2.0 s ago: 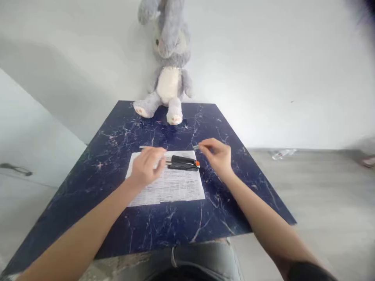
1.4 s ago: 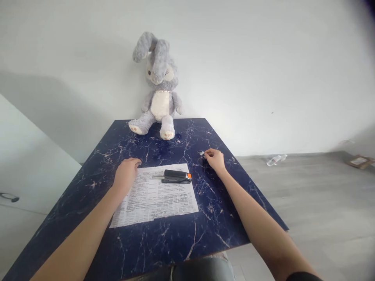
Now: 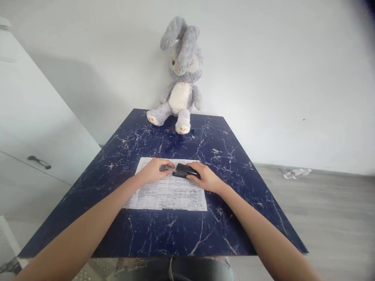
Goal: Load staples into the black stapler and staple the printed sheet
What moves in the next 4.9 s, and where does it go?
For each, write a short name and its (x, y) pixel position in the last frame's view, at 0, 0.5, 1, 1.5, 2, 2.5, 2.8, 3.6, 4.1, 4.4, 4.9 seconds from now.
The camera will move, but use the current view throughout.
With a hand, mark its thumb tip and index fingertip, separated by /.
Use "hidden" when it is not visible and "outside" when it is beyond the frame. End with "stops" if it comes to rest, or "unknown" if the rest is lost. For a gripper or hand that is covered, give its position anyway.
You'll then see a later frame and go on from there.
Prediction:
black stapler with orange button: (186, 171) (186, 171) (186, 183) (211, 158) (210, 169) (208, 171) (203, 172) (213, 161) (178, 174) (222, 182) (201, 179)
printed paper sheet: (168, 185) (168, 185) (168, 185) (168, 185) (161, 184) (160, 184) (160, 184) (160, 184) (165, 183) (201, 183) (180, 185)
silver strip of staples: (216, 150) (216, 150) (216, 150) (216, 150) (216, 150) (216, 150) (216, 150) (216, 150) (216, 150) (216, 150) (177, 149)
left hand: (172, 170)/(175, 168) (171, 171)/(176, 170) (181, 189)/(184, 174) (182, 177)/(186, 168) (180, 177)/(185, 171) (191, 190)/(200, 182) (190, 190)/(200, 181) (189, 183)/(194, 178) (138, 144)/(142, 148) (142, 146)/(145, 149) (105, 136)/(101, 144)
right hand: (187, 175)/(184, 167) (188, 175)/(186, 171) (187, 188)/(183, 182) (212, 160)/(211, 156) (211, 171)/(208, 167) (206, 174)/(202, 168) (200, 168)/(197, 171) (210, 163)/(214, 161) (177, 178)/(178, 174) (223, 165)/(217, 170) (185, 159)/(189, 148)

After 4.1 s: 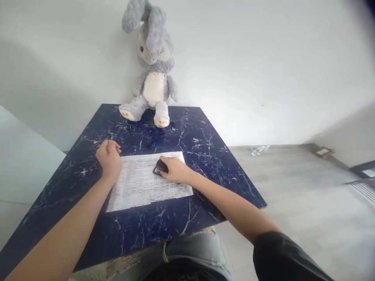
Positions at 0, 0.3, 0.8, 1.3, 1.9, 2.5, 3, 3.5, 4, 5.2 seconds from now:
black stapler with orange button: (162, 168) (204, 168) (185, 169) (185, 169) (185, 169) (170, 171) (166, 168) (167, 169) (163, 161) (161, 161)
printed paper sheet: (151, 180) (186, 172) (166, 179) (106, 200) (144, 189) stops
silver strip of staples: (196, 140) (196, 140) (157, 144) (105, 149) stops
left hand: (113, 144)/(119, 148) (118, 146)/(123, 148) (68, 140)/(63, 150) (4, 150)/(10, 163) (133, 148)/(125, 154) (142, 156)/(141, 162) (145, 150)/(149, 153) (139, 147)/(149, 151) (142, 148)/(149, 150) (164, 169)/(162, 164)
right hand: (162, 172)/(162, 168) (203, 152)/(198, 158) (168, 152)/(170, 141) (112, 165)/(109, 148) (157, 161)/(158, 148) (169, 172)/(170, 168) (163, 174)/(159, 163) (172, 175)/(163, 163) (171, 167)/(155, 160) (167, 169)/(164, 171)

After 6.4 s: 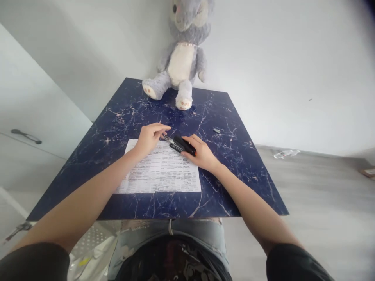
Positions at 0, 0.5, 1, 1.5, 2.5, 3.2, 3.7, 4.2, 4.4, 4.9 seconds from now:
black stapler with orange button: (183, 145) (183, 146) (183, 146) (183, 147) (177, 154) (218, 144) (211, 151) (215, 149) (215, 147) (211, 152)
left hand: (166, 130)/(172, 130) (173, 140)/(177, 140) (172, 141)/(176, 140) (171, 142)/(174, 145) (153, 118)/(156, 123) (165, 138)/(168, 139) (193, 169)/(202, 160) (191, 169)/(201, 162) (191, 169)/(199, 164) (191, 169)/(200, 160)
right hand: (182, 154)/(180, 140) (184, 152)/(181, 141) (183, 151)/(181, 142) (183, 151)/(181, 142) (181, 159)/(177, 151) (218, 150)/(218, 146) (211, 155)/(213, 151) (214, 153)/(215, 150) (215, 152)/(217, 149) (210, 157)/(209, 153)

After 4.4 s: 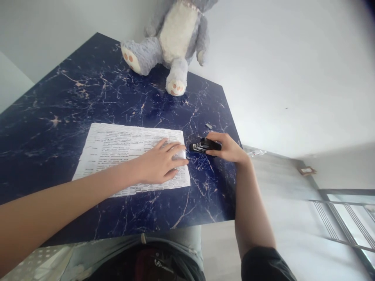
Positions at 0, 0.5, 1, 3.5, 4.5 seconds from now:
black stapler with orange button: (206, 145) (202, 150) (200, 150) (209, 158) (131, 150)
printed paper sheet: (134, 158) (134, 158) (133, 158) (189, 161) (103, 165)
silver strip of staples: (209, 126) (209, 126) (209, 126) (209, 126) (103, 103)
left hand: (177, 169)/(187, 163) (177, 169)/(188, 158) (178, 172)/(191, 160) (86, 77)/(79, 91) outside
right hand: (207, 151)/(209, 147) (201, 157)/(200, 152) (195, 156)/(195, 152) (212, 146)/(206, 142) (111, 128)/(108, 110)

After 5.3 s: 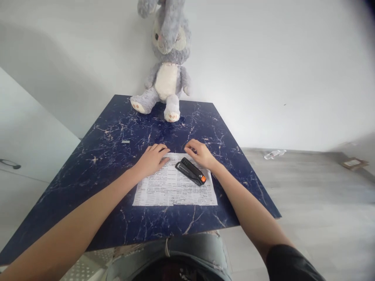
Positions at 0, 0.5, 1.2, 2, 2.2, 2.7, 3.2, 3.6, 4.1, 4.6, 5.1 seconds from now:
black stapler with orange button: (191, 172) (189, 167) (189, 167) (180, 152) (181, 152) (186, 156) (187, 161) stops
silver strip of staples: hidden hidden hidden hidden hidden hidden hidden (173, 164) (204, 142) (202, 140) (201, 138)
left hand: (169, 158)/(172, 152) (163, 159)/(165, 155) (158, 140)/(168, 144) (165, 150)/(170, 147) (165, 147)/(170, 147) (160, 143)/(162, 140) (176, 167)/(175, 163) (174, 166)/(175, 161) (132, 146)/(136, 143) (161, 154)/(172, 151) (165, 153)/(173, 152)
right hand: (185, 150)/(183, 151) (186, 171)/(181, 164) (193, 177)/(180, 162) (186, 155)/(172, 148) (186, 155)/(172, 149) (188, 161)/(183, 155) (178, 165)/(175, 155) (180, 163)/(176, 163) (208, 143)/(203, 142) (200, 145)/(194, 142) (196, 149)/(190, 148)

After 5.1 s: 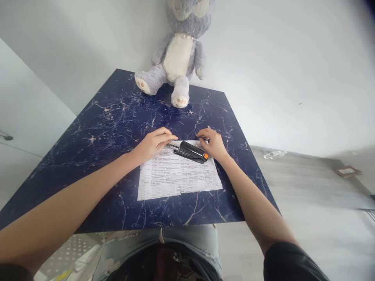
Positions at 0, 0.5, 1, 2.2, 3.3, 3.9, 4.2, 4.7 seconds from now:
black stapler with orange button: (191, 152) (191, 152) (191, 152) (209, 133) (205, 149) (199, 146) stops
printed paper sheet: (178, 170) (178, 170) (178, 170) (173, 171) (156, 158) (154, 161) stops
left hand: (171, 140)/(179, 139) (172, 146)/(173, 147) (172, 147)/(172, 148) (172, 149)/(171, 145) (185, 169)/(195, 158) (188, 174)/(195, 160) stops
right hand: (203, 139)/(196, 138) (202, 140)/(195, 140) (201, 140)/(195, 140) (206, 135)/(210, 134) (201, 154)/(200, 150) (196, 136)/(198, 148) (197, 137)/(200, 149) (197, 139)/(196, 148)

